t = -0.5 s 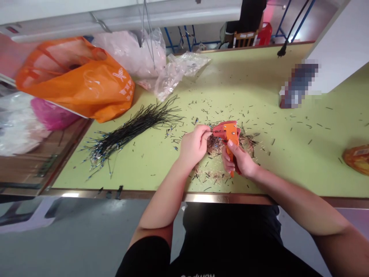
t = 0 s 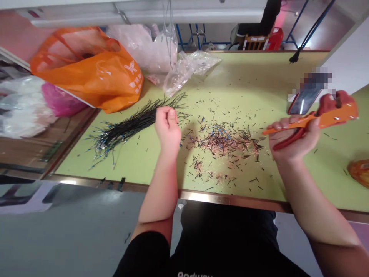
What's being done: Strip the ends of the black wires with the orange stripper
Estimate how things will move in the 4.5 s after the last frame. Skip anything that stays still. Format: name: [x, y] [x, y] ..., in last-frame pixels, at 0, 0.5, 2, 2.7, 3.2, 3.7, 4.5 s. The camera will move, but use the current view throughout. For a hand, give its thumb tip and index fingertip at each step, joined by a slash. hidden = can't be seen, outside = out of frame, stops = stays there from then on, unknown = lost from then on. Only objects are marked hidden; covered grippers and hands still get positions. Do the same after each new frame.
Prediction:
orange wire stripper: [323, 119] [240, 140] [324, 142] [252, 132] [287, 91] [261, 116] [252, 139]
thin black wire: [219, 130] [219, 127] hidden [220, 122] [217, 128] [216, 126] [222, 126]
left hand: [172, 111]/[176, 115] [211, 129]/[213, 130] [174, 110]/[180, 115] [209, 126]/[211, 127] [213, 129]/[214, 130] stops
right hand: [314, 115]/[291, 126] [248, 140]/[228, 155] [299, 125]/[274, 140] [253, 134]/[236, 142] [287, 104]/[290, 99] [250, 123]/[249, 129] [250, 144]/[243, 156]

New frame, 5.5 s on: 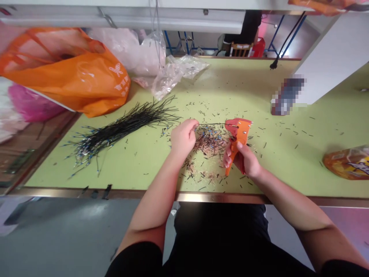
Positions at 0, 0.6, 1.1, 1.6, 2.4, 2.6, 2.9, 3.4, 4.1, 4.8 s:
orange wire stripper: [240, 137] [253, 142] [258, 126] [262, 128] [261, 129] [264, 122] [234, 140] [233, 142] [300, 136] [252, 136]
thin black wire: [209, 124] [217, 123] [194, 109] [214, 123] [205, 127] [202, 125] [216, 132] [217, 135] [215, 130] [213, 125]
left hand: [190, 128]/[198, 127] [190, 127]/[200, 127] [173, 114]/[176, 118] [193, 125]/[195, 126] [195, 129]/[201, 131] [192, 124]/[196, 127] [205, 133]/[210, 136] [205, 136]/[213, 138] [166, 113]/[173, 119] [204, 130]/[206, 130]
right hand: [238, 142]/[230, 156] [256, 151]/[235, 156] [261, 126]/[251, 134] [246, 130]/[243, 129] [243, 131]/[244, 134] [251, 126]/[248, 132] [232, 143]/[227, 156] [228, 145]/[228, 161] [297, 114]/[285, 127] [247, 138]/[235, 143]

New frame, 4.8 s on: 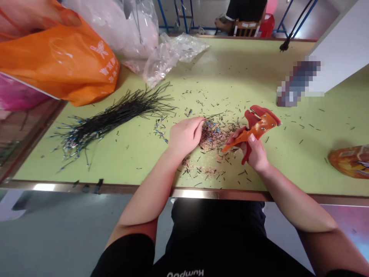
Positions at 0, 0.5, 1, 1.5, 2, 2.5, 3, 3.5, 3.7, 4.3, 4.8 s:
orange wire stripper: [255, 130] [245, 131] [246, 131] [247, 128] [239, 131] [234, 138] [232, 139] [236, 139] [302, 131] [247, 128] [241, 131]
thin black wire: [212, 116] [227, 133] [228, 135] [229, 138] [214, 123] [218, 129] [217, 130] [215, 122] [165, 105] [208, 117] [223, 129]
left hand: [202, 123]/[204, 121] [217, 138]/[221, 136] [219, 140]/[223, 140] [221, 143]/[225, 142] [205, 126]/[210, 129] [209, 130]/[212, 132] [200, 132]/[210, 132] [195, 125]/[205, 125] [158, 104]/[167, 111] [199, 119]/[202, 119] [215, 132]/[218, 130]
right hand: [250, 133]/[235, 138] [250, 131]/[230, 137] [251, 130]/[232, 136] [249, 127]/[235, 139] [249, 123]/[229, 142] [242, 134]/[226, 157] [228, 139]/[228, 158] [240, 144]/[226, 154] [289, 132]/[269, 144] [248, 128]/[231, 136] [245, 130]/[225, 138]

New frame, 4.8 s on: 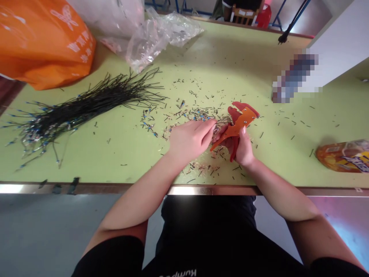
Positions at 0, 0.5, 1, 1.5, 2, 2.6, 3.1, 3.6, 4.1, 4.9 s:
orange wire stripper: [238, 125] [238, 126] [238, 124] [236, 124] [231, 131] [229, 131] [230, 132] [302, 113] [239, 126] [236, 127]
thin black wire: [220, 123] [224, 126] [226, 128] [209, 115] [214, 119] [213, 120] [212, 122] [148, 91] [217, 119] [226, 130]
left hand: [211, 126]/[214, 124] [213, 131]/[218, 128] [216, 134]/[222, 131] [199, 117]/[205, 118] [205, 121]/[209, 122] [205, 121]/[208, 122] [200, 123]/[206, 125] [137, 86]/[152, 98] [208, 123]/[210, 121] [218, 135]/[221, 135]
right hand: [243, 124]/[221, 133] [245, 124]/[221, 133] [243, 122]/[226, 139] [245, 114]/[227, 137] [242, 123]/[221, 148] [238, 125]/[221, 149] [224, 132]/[224, 151] [297, 109]/[278, 122] [241, 125]/[223, 136] [238, 127]/[219, 136]

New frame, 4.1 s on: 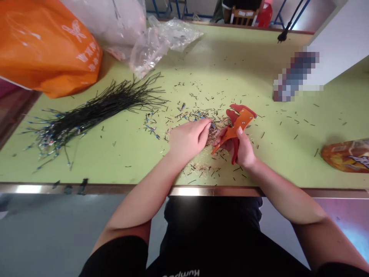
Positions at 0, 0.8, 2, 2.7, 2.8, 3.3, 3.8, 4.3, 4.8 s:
orange wire stripper: [238, 127] [234, 127] [232, 130] [228, 134] [228, 134] [228, 134] [232, 132] [237, 129] [233, 130]
thin black wire: [216, 120] [225, 131] [214, 122] [214, 123] [214, 123] [211, 123] [212, 122] [213, 120] [223, 130]
left hand: [207, 124]/[210, 123] [217, 136]/[220, 136] [202, 122]/[208, 123] [205, 124]/[208, 123] [205, 124]/[208, 123] [203, 124]/[206, 124] [157, 97]/[165, 103] [204, 121]/[205, 123] [217, 132]/[217, 134]
right hand: [239, 125]/[222, 137] [237, 127]/[219, 137] [241, 121]/[224, 146] [235, 128]/[221, 153] [235, 128]/[221, 153] [225, 135]/[224, 155] unknown

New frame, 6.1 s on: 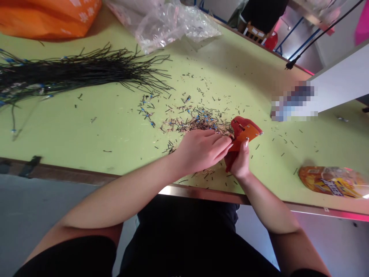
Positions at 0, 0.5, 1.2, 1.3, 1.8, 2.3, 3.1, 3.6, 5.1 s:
orange wire stripper: [241, 137] [239, 137] [234, 142] [235, 141] [233, 141] [229, 144] [226, 142] [233, 142] [236, 136]
thin black wire: [233, 139] [233, 140] [220, 125] [220, 125] [220, 127] [215, 129] [211, 128] [213, 126] [227, 136]
left hand: [228, 144]/[224, 147] [228, 144]/[224, 148] [212, 124]/[213, 122] [212, 126]/[213, 124] [210, 125]/[212, 125] [209, 127]/[208, 128] [206, 128]/[206, 128] [198, 128]/[211, 126] [222, 137]/[219, 139]
right hand: [246, 138]/[225, 134] [241, 138]/[223, 148] [246, 133]/[220, 149] [246, 134]/[222, 156] [243, 135]/[220, 153] [234, 136]/[219, 157] [221, 137]/[218, 156] [238, 143]/[222, 160] [238, 137]/[215, 135]

